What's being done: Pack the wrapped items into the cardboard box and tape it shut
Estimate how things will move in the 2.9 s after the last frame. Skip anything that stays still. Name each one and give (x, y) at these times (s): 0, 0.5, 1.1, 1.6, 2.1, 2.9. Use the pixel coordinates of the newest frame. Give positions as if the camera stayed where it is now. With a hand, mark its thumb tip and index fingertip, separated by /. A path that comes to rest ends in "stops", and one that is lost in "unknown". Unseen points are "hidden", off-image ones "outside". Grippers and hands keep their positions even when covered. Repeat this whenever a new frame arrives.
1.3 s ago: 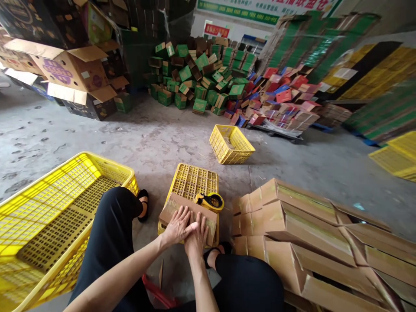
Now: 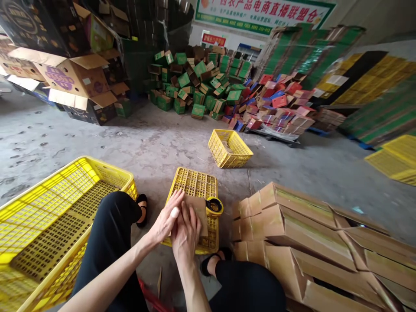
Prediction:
left hand: (176, 209)/(183, 194) (178, 217)/(182, 202) (187, 227)/(186, 203) (190, 230)/(191, 205) (191, 230)/(189, 205) (180, 219)/(183, 206)
right hand: (176, 219)/(177, 203) (179, 227)/(175, 213) (196, 214)/(203, 205) (202, 209)/(201, 202) (200, 203)/(199, 199) (217, 218)/(217, 209)

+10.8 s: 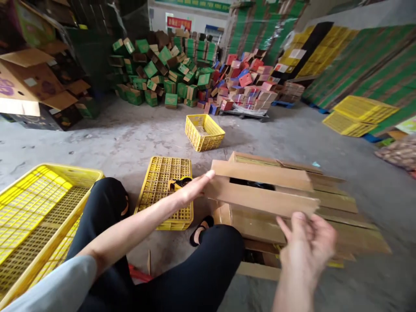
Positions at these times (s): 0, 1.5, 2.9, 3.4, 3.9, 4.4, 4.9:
brown cardboard box with loose flaps: (261, 192) (162, 199) (162, 198) (163, 203) stops
left hand: (213, 169)/(219, 176) (145, 193)/(146, 196) (155, 200)/(157, 190) (155, 210)/(154, 209) (146, 201)/(145, 191) (139, 200)/(138, 185) (136, 201)/(130, 185)
right hand: (296, 210)/(309, 214) (178, 197)/(179, 196) (170, 175)/(174, 179) (161, 181)/(166, 185) (165, 172)/(170, 174) (166, 203)/(171, 205) (194, 206)/(191, 196)

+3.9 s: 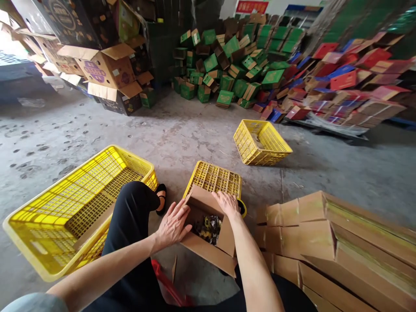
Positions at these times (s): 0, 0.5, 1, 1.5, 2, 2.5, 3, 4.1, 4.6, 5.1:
plastic-wrapped yellow and black item: (212, 227) (212, 227) (212, 227) (212, 227) (212, 227) (203, 223) hidden hidden (203, 224) (204, 224)
plastic-wrapped yellow and black item: (202, 231) (202, 231) (202, 231) (202, 231) (202, 231) (202, 231) hidden hidden (192, 217) (196, 229)
left hand: (191, 226)/(191, 212) (184, 222)/(186, 204) (179, 221)/(179, 202) (182, 216)/(170, 197) (189, 230)/(185, 206) (190, 246)/(189, 224) (190, 241)/(184, 233) (191, 235)/(186, 232) stops
right hand: (214, 193)/(217, 195) (212, 236)/(216, 240) (246, 255)/(241, 235) (218, 240)/(238, 231) (215, 233)/(219, 220) (206, 228)/(210, 217) unknown

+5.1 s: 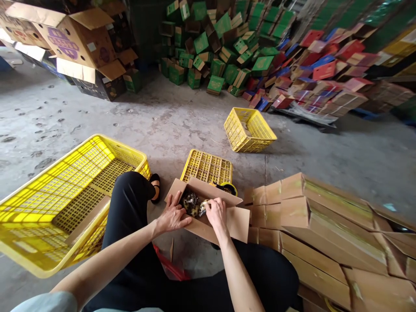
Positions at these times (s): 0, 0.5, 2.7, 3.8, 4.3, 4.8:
plastic-wrapped yellow and black item: (203, 208) (198, 208) (218, 207) (213, 207) (214, 208) (216, 211)
left hand: (189, 218)/(184, 217) (189, 217)/(185, 217) (211, 202)/(213, 199) (206, 198)/(208, 196) (209, 205)/(207, 203) (210, 214)/(209, 205)
right hand: (206, 203)/(204, 200) (207, 211)/(200, 204) (228, 213)/(227, 198) (225, 212)/(219, 205) (225, 213)/(220, 205) (224, 212)/(223, 202)

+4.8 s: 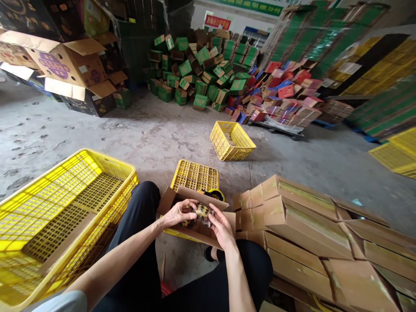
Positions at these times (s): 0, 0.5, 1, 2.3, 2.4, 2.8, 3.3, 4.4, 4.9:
plastic-wrapped yellow and black item: (202, 213) (200, 212) (202, 212) (194, 213) (193, 213) (196, 214) (198, 213) (206, 221) (198, 220)
left hand: (196, 216)/(196, 208) (195, 210)/(192, 206) (194, 209)/(194, 200) (192, 202)/(196, 205) (193, 205)/(197, 206) (194, 219)/(199, 208) (196, 220)/(198, 210) (191, 214)/(193, 202) (189, 202)/(188, 196)
right hand: (209, 213)/(209, 205) (207, 215)/(207, 205) (205, 216)/(206, 204) (204, 218)/(201, 211) (205, 218)/(201, 211) (207, 214)/(205, 205) (209, 213)/(205, 211) (207, 221)/(204, 211) (197, 218)/(192, 217)

